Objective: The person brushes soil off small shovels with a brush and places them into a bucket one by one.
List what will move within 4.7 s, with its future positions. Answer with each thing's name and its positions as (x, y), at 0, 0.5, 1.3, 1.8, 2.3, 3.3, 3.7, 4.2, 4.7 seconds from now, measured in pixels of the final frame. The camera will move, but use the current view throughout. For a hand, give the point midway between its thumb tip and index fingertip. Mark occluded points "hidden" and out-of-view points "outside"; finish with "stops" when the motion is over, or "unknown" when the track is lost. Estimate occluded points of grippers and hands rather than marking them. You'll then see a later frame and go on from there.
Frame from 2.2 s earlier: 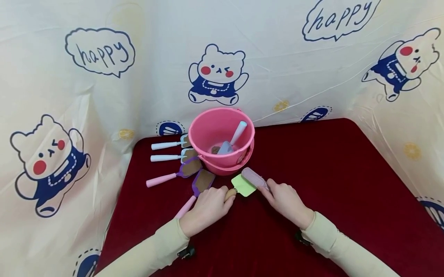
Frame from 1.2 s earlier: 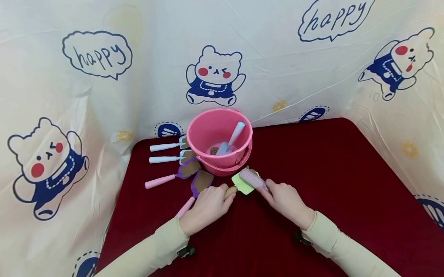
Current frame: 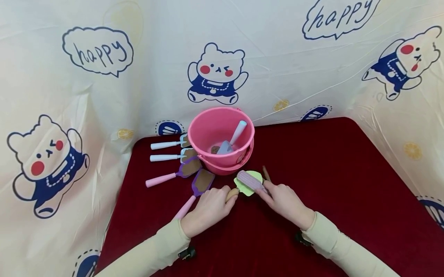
green shovel with wooden handle: (243, 188) (244, 189) (242, 185) (243, 182) (243, 181) (246, 179) (248, 178) (250, 175) (251, 175)
lilac scrubbing brush: (255, 185) (252, 185) (257, 182) (268, 172) (270, 172) (263, 188) stops
left hand: (224, 199) (225, 198) (224, 197) (224, 197) (223, 197) (226, 196) (228, 194) stops
right hand: (254, 193) (253, 194) (256, 190) (268, 182) (271, 182) (263, 198) (262, 195) stops

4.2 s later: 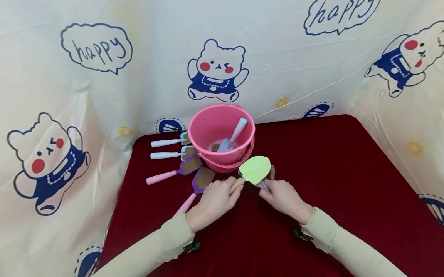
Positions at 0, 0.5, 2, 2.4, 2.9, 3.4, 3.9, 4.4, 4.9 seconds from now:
green shovel with wooden handle: (250, 173) (251, 173) (249, 175) (250, 173) (240, 152) (228, 143) (220, 146) (207, 140) (222, 144)
lilac scrubbing brush: (262, 185) (264, 186) (273, 172) (276, 168) (271, 170) (271, 177) (270, 183) (269, 185) (267, 185)
left hand: (231, 190) (231, 191) (229, 192) (229, 187) (213, 161) (203, 140) (207, 143) (197, 138) (185, 144)
right hand: (260, 193) (263, 192) (271, 183) (270, 180) (271, 183) (276, 184) (275, 188) (273, 191) (271, 191)

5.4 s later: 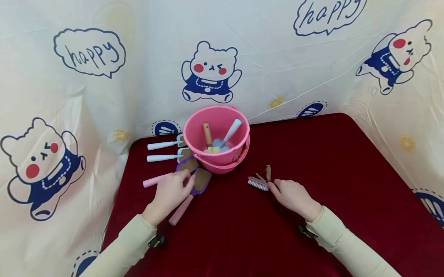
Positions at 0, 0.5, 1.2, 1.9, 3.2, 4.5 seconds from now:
lilac scrubbing brush: (263, 185) (263, 186) (262, 187) (259, 184) (252, 184) (254, 182)
purple shovel with pink handle: (196, 190) (196, 190) (196, 189) (205, 190) (237, 185) (234, 183)
left hand: (184, 181) (182, 205) (178, 203) (185, 206) (218, 197) (218, 196)
right hand: (267, 191) (267, 191) (267, 192) (263, 189) (254, 194) (255, 192)

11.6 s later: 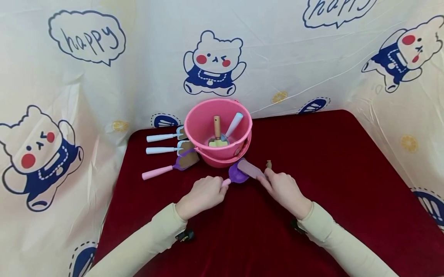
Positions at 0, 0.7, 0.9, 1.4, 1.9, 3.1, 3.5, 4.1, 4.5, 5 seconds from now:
lilac scrubbing brush: (256, 173) (252, 173) (251, 177) (256, 171) (256, 173) (259, 169) (259, 171) (259, 172) (251, 176) (268, 165)
right hand: (257, 182) (255, 182) (254, 184) (258, 181) (256, 181) (259, 177) (260, 180) (260, 180) (254, 183) (268, 175)

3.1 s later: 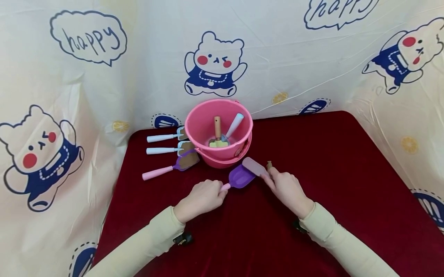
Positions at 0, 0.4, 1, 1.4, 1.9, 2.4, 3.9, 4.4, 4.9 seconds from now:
lilac scrubbing brush: (260, 171) (260, 173) (260, 173) (253, 178) (269, 166) (266, 171) (261, 179) (263, 177) (265, 177)
purple shovel with pink handle: (234, 182) (234, 181) (234, 182) (237, 181) (236, 179) (238, 178) stops
right hand: (260, 179) (261, 181) (261, 182) (255, 185) (269, 177) (267, 181) (260, 189) (261, 188) (263, 187)

